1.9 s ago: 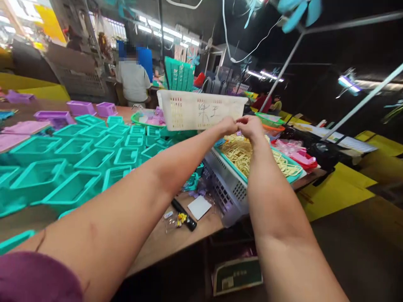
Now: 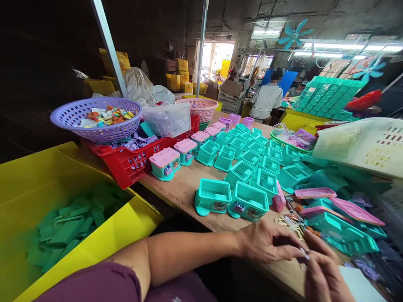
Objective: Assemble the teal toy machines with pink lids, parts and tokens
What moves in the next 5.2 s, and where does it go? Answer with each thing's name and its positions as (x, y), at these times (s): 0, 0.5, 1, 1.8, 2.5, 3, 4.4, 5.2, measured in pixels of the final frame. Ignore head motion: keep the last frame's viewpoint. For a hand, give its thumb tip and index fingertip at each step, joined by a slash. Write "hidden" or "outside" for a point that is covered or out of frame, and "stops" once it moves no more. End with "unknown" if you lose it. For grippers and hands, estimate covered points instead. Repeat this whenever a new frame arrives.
teal toy machine body: (213, 196) (213, 196) (214, 185) (217, 191) (217, 191) (216, 190) (214, 186) (215, 186)
small purple plastic peg: (305, 253) (219, 226) (214, 207) (213, 201) (210, 207) (214, 201) hidden hidden
left hand: (306, 259)/(305, 246) (215, 229)/(222, 217) (207, 186)/(208, 183) (215, 189)/(208, 198) (215, 189)/(208, 198) (215, 190)/(208, 198) (215, 188)/(210, 194) (220, 190)/(215, 193)
right hand: (305, 260)/(289, 252) (223, 233)/(221, 231) (215, 211)/(214, 210) (215, 206)/(214, 205) (218, 215)/(209, 202) (216, 204)/(214, 204) (214, 201)/(212, 204) (241, 217)/(242, 210)

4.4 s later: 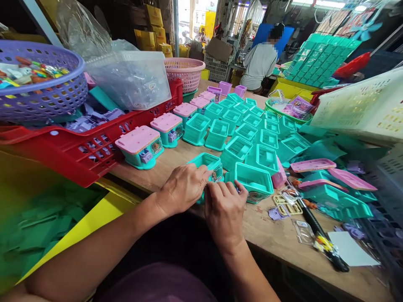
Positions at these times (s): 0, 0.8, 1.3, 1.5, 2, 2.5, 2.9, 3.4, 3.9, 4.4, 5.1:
teal toy machine body: (207, 170) (208, 170) (208, 170) (207, 170) (195, 172) (199, 174) (201, 174) (199, 175) (200, 177) stops
small purple plastic peg: hidden hidden (208, 183) (208, 183) (196, 186) (203, 184) (203, 183) (199, 191) (199, 195) (204, 194) (204, 198)
purple plastic chute piece: (276, 214) (276, 214) (270, 217) (263, 221) (214, 201) (214, 185) (212, 188) (205, 199) (204, 205) (208, 201) (209, 206)
left hand: (209, 174)/(203, 181) (215, 176)/(209, 178) (212, 189)/(214, 165) (209, 187)/(213, 167) (196, 190)/(195, 163) (197, 184)/(194, 164) (195, 182)/(190, 178) (190, 191)/(184, 186) (190, 196)/(184, 191) (197, 198)/(190, 192) (195, 204)/(189, 197)
right hand: (209, 190)/(206, 193) (243, 205)/(244, 197) (267, 219)/(276, 208) (261, 221)/(263, 229) (217, 194)/(224, 200) (216, 196)/(217, 184) (212, 198)/(216, 186) (203, 204)/(207, 189) (206, 208)/(205, 193) (207, 207)/(209, 192) (212, 212)/(211, 198)

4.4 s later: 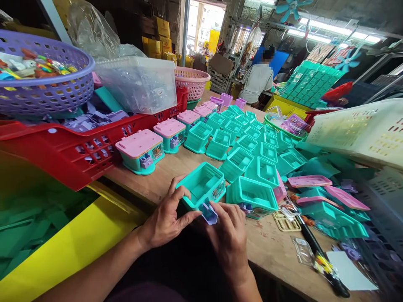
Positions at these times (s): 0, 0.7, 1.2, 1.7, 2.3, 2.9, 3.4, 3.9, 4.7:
teal toy machine body: (201, 188) (201, 191) (203, 194) (199, 195) (199, 195) (204, 184) (206, 185) (210, 187) (209, 187)
small purple plastic peg: (205, 206) (205, 211) (208, 216) (201, 217) (201, 218) hidden hidden hidden hidden
purple plastic chute piece: (210, 215) (209, 219) (211, 221) (204, 220) (204, 219) (213, 195) (210, 195) (211, 203) (207, 215)
left hand: (198, 211)/(191, 203) (196, 217)/(190, 209) (199, 221)/(193, 211) (192, 225)/(186, 214) (191, 225)/(186, 214) (202, 195)/(195, 192) (199, 194)/(194, 192) (203, 197)/(202, 192) (205, 207)/(197, 209)
right hand: (208, 220)/(211, 205) (213, 226)/(213, 212) (214, 228)/(213, 213) (210, 227)/(212, 212) (207, 227)/(210, 214) (215, 207)/(217, 194) (209, 206)/(214, 196) (210, 214)/(214, 202) (205, 225)/(209, 212)

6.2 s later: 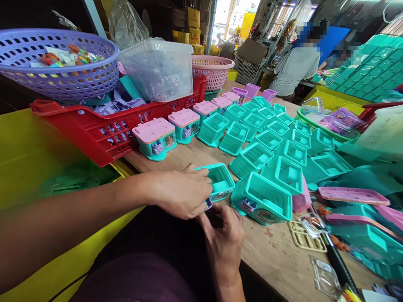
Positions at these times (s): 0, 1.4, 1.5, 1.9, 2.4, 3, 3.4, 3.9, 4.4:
teal toy machine body: (215, 183) (209, 184) (210, 183) (206, 184) (208, 182) (206, 200) (205, 198) (206, 199) (205, 191)
purple plastic chute piece: (208, 203) (203, 197) (204, 194) (201, 184) (199, 178) hidden hidden hidden hidden
left hand: (205, 207)/(206, 207) (203, 205)/(202, 163) (203, 206)/(203, 164) (197, 194)/(203, 152) (197, 184)/(201, 153) (186, 216)/(199, 186) (187, 216)/(198, 179) (185, 216)/(199, 181) (188, 212)/(196, 166)
right hand: (200, 211)/(208, 210) (189, 206)/(206, 198) (189, 204)/(206, 195) (199, 181)/(202, 180) (194, 177)/(204, 178) (199, 226)/(199, 212) (200, 223)/(200, 219) (190, 223)/(193, 212) (185, 212)/(191, 201)

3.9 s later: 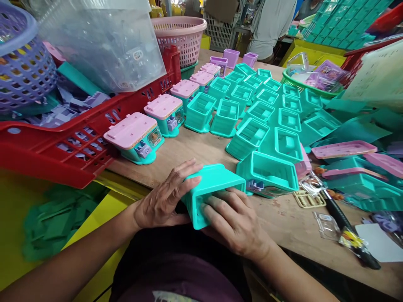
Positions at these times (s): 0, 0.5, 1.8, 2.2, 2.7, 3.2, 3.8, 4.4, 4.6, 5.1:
teal toy machine body: (213, 195) (209, 187) (189, 168) (187, 167) (185, 172) (199, 186) (214, 211) (209, 198) (197, 176) (196, 177)
purple plastic chute piece: hidden hidden (186, 161) (183, 158) (187, 170) (193, 202) (199, 210) (206, 218) (196, 190) (193, 191)
left hand: (196, 216)/(203, 181) (198, 211)/(194, 163) (179, 162)/(191, 144) (178, 159)/(189, 142) (180, 175)/(186, 149) (192, 214)/(188, 161) (203, 233)/(202, 195) (203, 218)/(190, 173) (201, 199)/(173, 154) (198, 191)/(173, 156)
right hand: (203, 223)/(203, 211) (195, 213)/(198, 200) (180, 173)/(188, 158) (177, 171)/(187, 158) (186, 183)/(190, 171) (194, 211)/(194, 196) (214, 239)/(215, 236) (206, 226)/(214, 215) (237, 224)/(251, 213) (271, 226)/(269, 219)

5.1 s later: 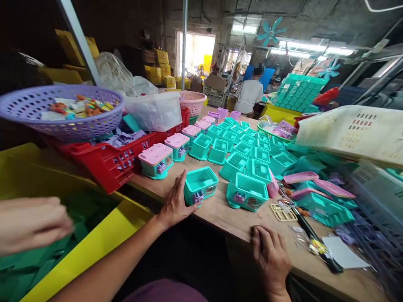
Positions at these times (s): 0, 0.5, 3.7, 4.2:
teal toy machine body: (201, 186) (203, 187) (186, 167) hidden
purple plastic chute piece: (198, 198) (201, 198) (190, 175) hidden
left hand: (200, 200)/(187, 170) (200, 200)/(189, 173) (229, 221)/(234, 223) unknown
right hand: (257, 232)/(255, 228) (257, 233)/(256, 228) (257, 234)/(255, 231) (274, 225)/(278, 213)

